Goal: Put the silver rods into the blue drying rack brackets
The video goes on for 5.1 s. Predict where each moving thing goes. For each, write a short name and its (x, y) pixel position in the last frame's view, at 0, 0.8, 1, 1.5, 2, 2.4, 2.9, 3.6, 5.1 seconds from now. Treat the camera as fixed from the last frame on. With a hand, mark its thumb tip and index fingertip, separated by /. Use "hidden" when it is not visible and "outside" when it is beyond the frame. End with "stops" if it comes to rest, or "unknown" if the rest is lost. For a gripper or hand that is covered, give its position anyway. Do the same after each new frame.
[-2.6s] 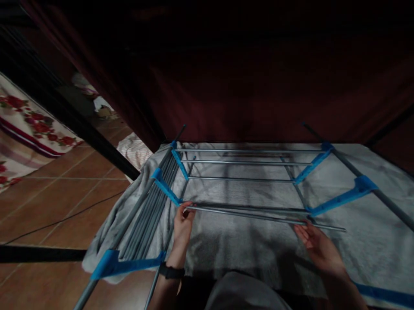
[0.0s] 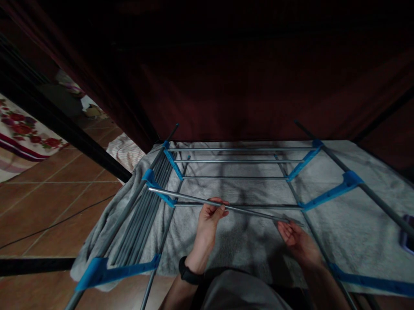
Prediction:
silver metal rod: (219, 205) (200, 193) (192, 190) (180, 179) (179, 166) (181, 163) (183, 151) (205, 116) (227, 214)
left hand: (226, 205)/(219, 203) (229, 201)/(218, 192) (232, 202)/(221, 193) (239, 207)/(231, 197) (241, 211)/(235, 201) (243, 216)/(236, 206) (244, 218)/(238, 203) (216, 214)/(215, 209) (191, 221)/(199, 214)
right hand: (286, 223)/(289, 223) (283, 223)/(287, 222) (278, 224)/(281, 222) (267, 225)/(267, 224) (257, 227)/(256, 227) (254, 227)/(252, 230) (250, 230)/(245, 230) (266, 220)/(264, 219) (289, 212)/(289, 212)

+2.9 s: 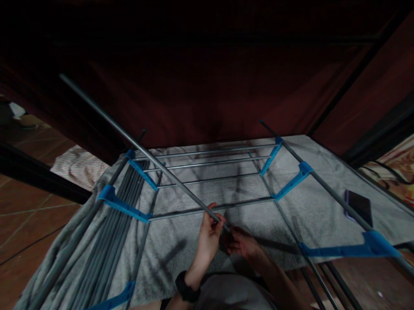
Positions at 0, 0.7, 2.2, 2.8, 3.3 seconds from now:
silver metal rod: (153, 159) (173, 121) (207, 219) (208, 223) (210, 222)
left hand: (223, 220)/(217, 206) (194, 222)/(194, 217) (170, 234)/(179, 225) (170, 235)/(180, 225) (169, 232)/(176, 228)
right hand: (230, 230)/(228, 231) (244, 217)/(243, 216) (262, 206)/(263, 206) (271, 206)/(272, 212) (273, 208)/(275, 212)

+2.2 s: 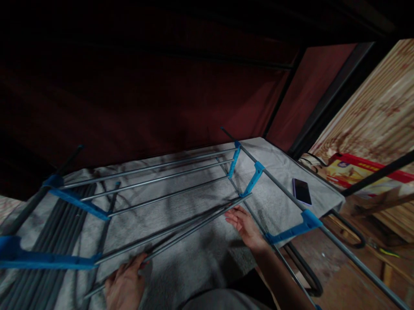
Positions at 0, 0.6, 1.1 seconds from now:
right hand: (231, 210)/(233, 209) (239, 208)/(242, 212) (242, 209)/(245, 212)

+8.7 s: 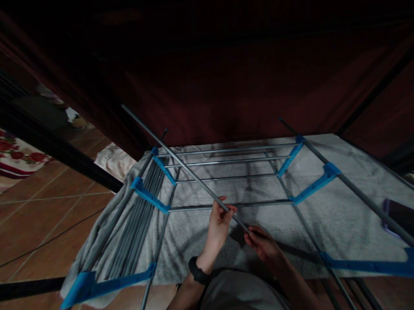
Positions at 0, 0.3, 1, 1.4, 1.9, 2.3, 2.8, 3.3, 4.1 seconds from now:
silver metal rod: (192, 174) (195, 171) (202, 161) (217, 140) (221, 159) (231, 187) (223, 210) (228, 214) (228, 215)
left hand: (233, 209)/(226, 200) (236, 212)/(229, 204) (236, 217)/(231, 205) (218, 214)/(217, 208) (197, 218)/(198, 217) (189, 227)/(191, 218) (183, 228)/(189, 220) (182, 221)/(186, 218) (177, 216)/(170, 216)
right hand: (251, 233)/(251, 230) (247, 234)/(247, 231) (243, 234)/(240, 234) (250, 227)/(249, 227) (259, 214)/(259, 212) (266, 183)/(265, 181) (268, 196)/(267, 194) (280, 207)/(278, 208) (280, 212)/(281, 215)

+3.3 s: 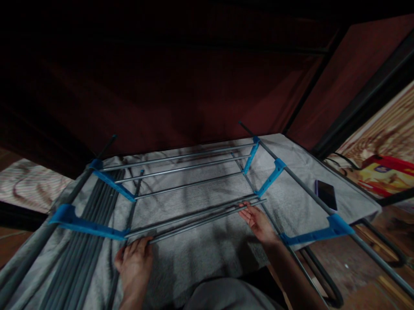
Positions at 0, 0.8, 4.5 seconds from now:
left hand: (145, 246)/(152, 239) (138, 242)/(128, 244) (177, 232)/(171, 240)

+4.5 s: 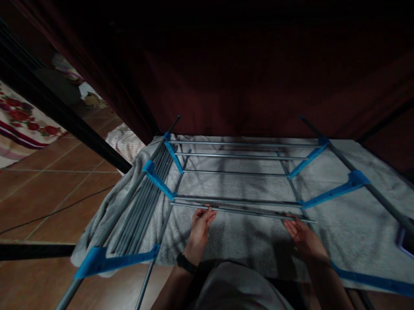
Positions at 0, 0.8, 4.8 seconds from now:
silver metal rod: (238, 212) (227, 210) (230, 209)

